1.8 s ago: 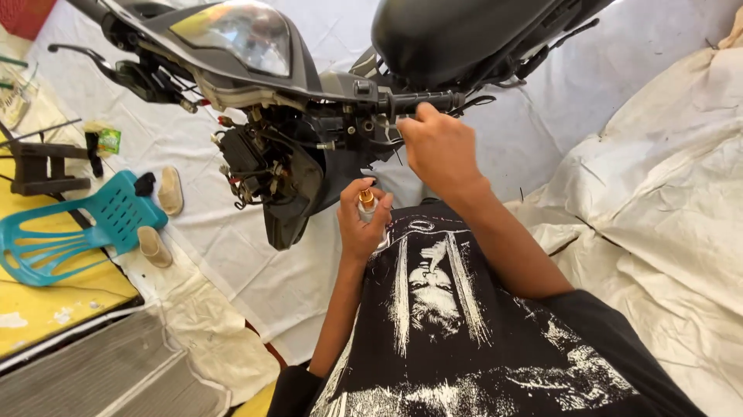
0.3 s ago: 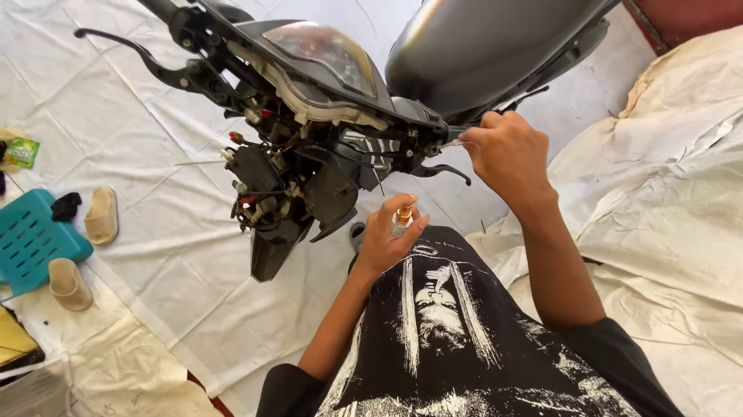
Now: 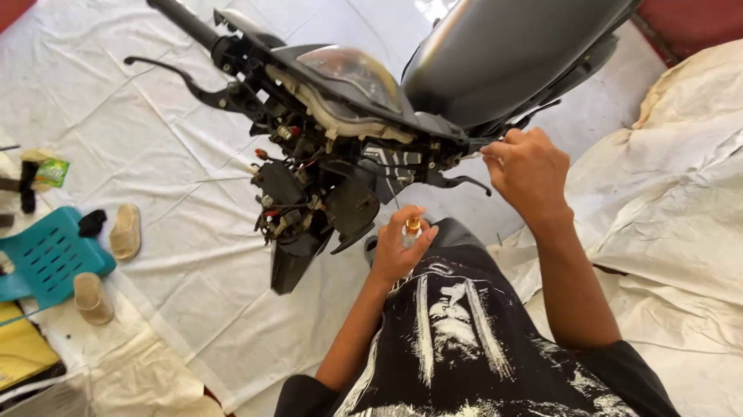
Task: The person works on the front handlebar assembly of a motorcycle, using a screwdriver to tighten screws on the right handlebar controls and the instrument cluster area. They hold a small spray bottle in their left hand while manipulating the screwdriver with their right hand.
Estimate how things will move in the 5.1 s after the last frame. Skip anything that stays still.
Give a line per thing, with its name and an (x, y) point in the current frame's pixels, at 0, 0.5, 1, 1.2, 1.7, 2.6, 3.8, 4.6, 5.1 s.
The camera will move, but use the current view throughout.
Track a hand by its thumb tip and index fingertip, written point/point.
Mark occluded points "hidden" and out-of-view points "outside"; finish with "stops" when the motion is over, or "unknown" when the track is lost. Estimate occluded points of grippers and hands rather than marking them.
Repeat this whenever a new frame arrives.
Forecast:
small clear spray bottle with gold cap: (411, 233) (433, 220) (458, 210) (463, 215) (473, 221) (469, 219) (471, 212) (484, 199) (488, 198)
thin silvery toothbrush-like tool: (479, 154) (483, 150) (468, 136) (461, 132) (439, 133) (419, 164) (445, 116) (450, 123) (469, 113)
left hand: (435, 231)/(423, 210) (458, 213)/(443, 194) (474, 203)/(460, 184) (476, 204)/(455, 192) (479, 208)/(456, 196) (470, 206)/(447, 197) (480, 201)/(462, 190) (496, 188)/(479, 177) (501, 186)/(484, 174)
right hand: (486, 155)/(492, 160) (497, 140)/(504, 152) (480, 119)/(477, 119) (470, 116)/(466, 117) (443, 120)/(437, 124) (410, 159)/(420, 158) (435, 114)/(446, 115) (441, 96)/(453, 98) (459, 81)/(474, 86)

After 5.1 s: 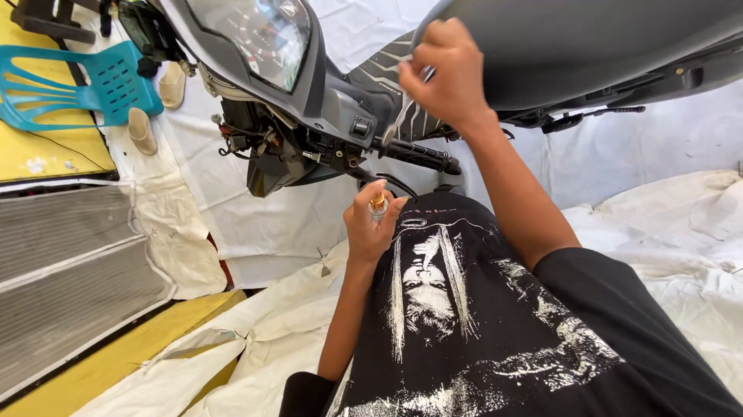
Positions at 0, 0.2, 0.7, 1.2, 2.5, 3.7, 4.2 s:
small clear spray bottle with gold cap: (377, 210) (376, 209) (379, 218) (368, 216) (300, 204) (285, 234) (291, 238)
thin silvery toothbrush-like tool: (405, 107) (383, 121) (378, 141) (389, 125) (405, 179) (365, 158) (361, 149)
left hand: (404, 201)/(383, 184) (401, 199)/(379, 184) (409, 213)/(383, 194) (398, 212)/(373, 191) (322, 205)/(315, 183) (304, 244)/(300, 223) (309, 249)/(304, 230)
right hand: (405, 63)/(421, 76) (377, 85)/(394, 96) (373, 99)/(388, 109) (392, 80)/(408, 99) (403, 204)/(407, 196) (351, 178)/(363, 166) (350, 169)/(360, 157)

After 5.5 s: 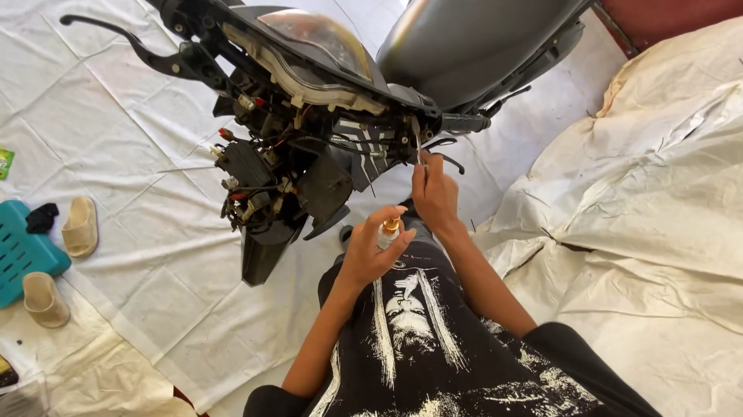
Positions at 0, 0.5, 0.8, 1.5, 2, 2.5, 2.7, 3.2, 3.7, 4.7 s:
small clear spray bottle with gold cap: (388, 234) (386, 233) (384, 231) (364, 223) (368, 227) (376, 226) (372, 225) (372, 228) (369, 229) (366, 185)
thin silvery toothbrush-like tool: (419, 148) (415, 157) (415, 155) (405, 139) (407, 147) (413, 150) (420, 136) (417, 143) (410, 150) (414, 179)
left hand: (412, 234)/(404, 210) (409, 233)/(401, 208) (409, 230)/(400, 206) (389, 220)/(376, 199) (392, 225)/(380, 204) (398, 226)/(389, 203) (396, 225)/(385, 203) (396, 225)/(385, 205) (394, 228)/(382, 206) (389, 175)/(372, 156)
right hand: (419, 167)/(419, 157) (414, 175)/(418, 178) (414, 171)/(416, 162) (403, 156)/(406, 154) (404, 163)/(410, 160) (412, 168)/(412, 159) (422, 152)/(423, 146) (421, 159)/(421, 152) (408, 171)/(413, 168) (420, 193)/(417, 186)

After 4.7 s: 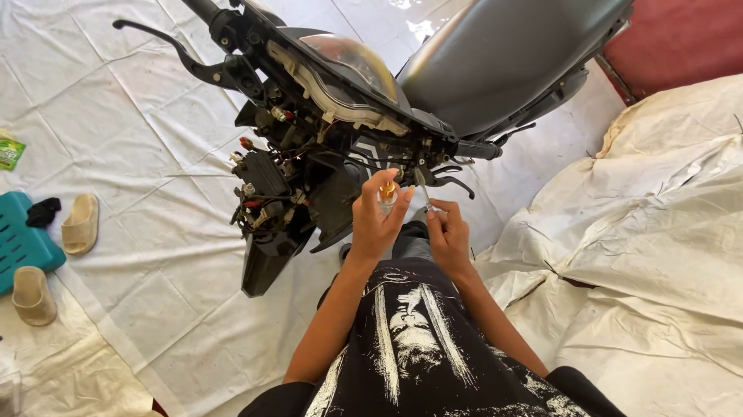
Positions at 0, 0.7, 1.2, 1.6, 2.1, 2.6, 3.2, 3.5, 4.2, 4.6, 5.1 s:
small clear spray bottle with gold cap: (385, 198) (384, 217) (373, 228) (368, 235) (365, 240) (364, 241) (365, 236) (367, 234) (355, 235) stops
thin silvery toothbrush-like tool: (427, 198) (406, 143) (407, 130) (412, 133) (413, 125) (409, 127) (406, 137) (407, 138) (412, 142) (422, 149) (409, 144)
left hand: (409, 190)/(395, 171) (411, 214)/(395, 193) (400, 223)/(381, 202) (395, 228)/(378, 210) (389, 233)/(374, 213) (388, 233)/(371, 215) (388, 231)/(372, 212) (390, 229)/(374, 210) (378, 227)/(362, 208) stops
right hand: (433, 212)/(429, 205) (424, 154)/(417, 151) (420, 134)/(413, 134) (427, 136)/(423, 134) (423, 126)/(427, 126) (422, 132)/(425, 129) (420, 144)/(423, 147) (423, 143)/(419, 144) (428, 152)/(426, 149) (437, 159)/(436, 157) (421, 150)/(418, 152)

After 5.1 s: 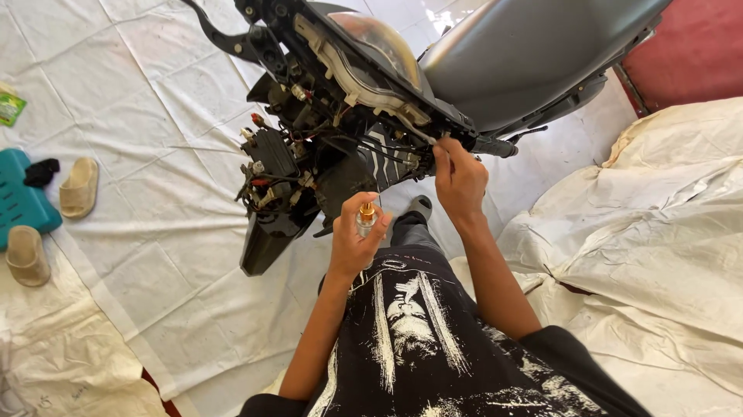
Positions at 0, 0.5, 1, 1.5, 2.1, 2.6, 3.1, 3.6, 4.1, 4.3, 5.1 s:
small clear spray bottle with gold cap: (367, 221) (360, 219) (361, 221) (374, 220) (364, 224) (366, 224) (367, 228) (386, 219) (400, 199) (406, 192) (383, 168)
thin silvery toothbrush-like tool: (427, 138) (427, 132) (450, 137) (429, 134) (434, 134) (430, 130) (450, 138) (428, 130) (445, 133) (450, 129) (441, 131)
left hand: (389, 216)/(375, 195) (383, 212)/(368, 193) (384, 214)/(368, 193) (398, 216)/(384, 194) (387, 218)/(371, 199) (388, 217)/(374, 197) (390, 221)/(377, 200) (408, 215)/(394, 193) (420, 188)/(400, 173) (423, 179)/(401, 165) (399, 150)/(376, 140)
right hand: (438, 145)/(435, 146) (439, 137)/(443, 139) (465, 144)/(468, 142) (442, 141)/(447, 141) (444, 138)/(450, 141) (438, 137)/(441, 134) (467, 142)/(467, 142) (440, 134)/(442, 134) (461, 133)/(464, 134) (462, 131)/(478, 137) (457, 130)/(460, 127)

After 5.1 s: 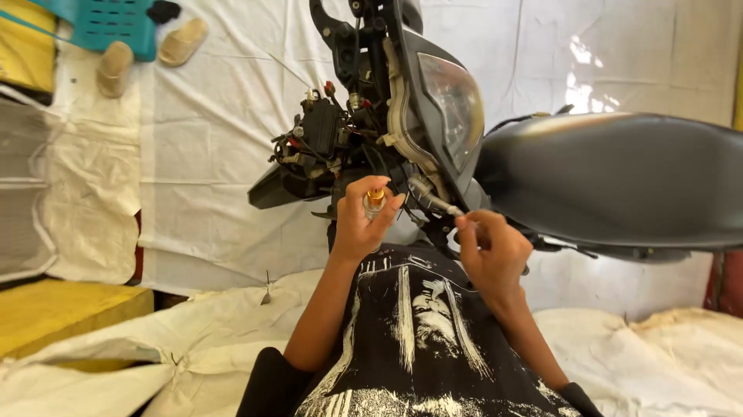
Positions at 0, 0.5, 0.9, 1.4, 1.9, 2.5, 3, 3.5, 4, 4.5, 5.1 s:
small clear spray bottle with gold cap: (374, 205) (335, 187) (315, 182) (306, 182) (297, 185) (296, 182) (289, 173) (289, 182) (279, 179) (278, 170) (278, 116)
thin silvery toothbrush-like tool: (448, 208) (423, 213) (417, 179) (409, 185) (407, 177) (408, 169) (405, 160) (424, 135) (415, 111) (411, 90) (415, 124)
left hand: (399, 199)/(384, 178) (358, 196)/(357, 172) (337, 191)/(342, 170) (325, 197)/(333, 174) (319, 197)/(320, 173) (319, 194)/(319, 171) (315, 186)/(314, 162) (313, 195)/(312, 172) (304, 193)/(299, 163) (304, 180)/(292, 154) (308, 109)/(300, 82)
right hand: (462, 217)/(467, 217) (426, 223)/(428, 225) (418, 180)/(424, 183) (409, 191)/(415, 187) (406, 186)/(406, 183) (409, 170)/(406, 182) (402, 162)/(400, 161) (429, 143)/(434, 152) (426, 127)/(433, 134) (428, 96)/(431, 111) (423, 132)/(427, 140)

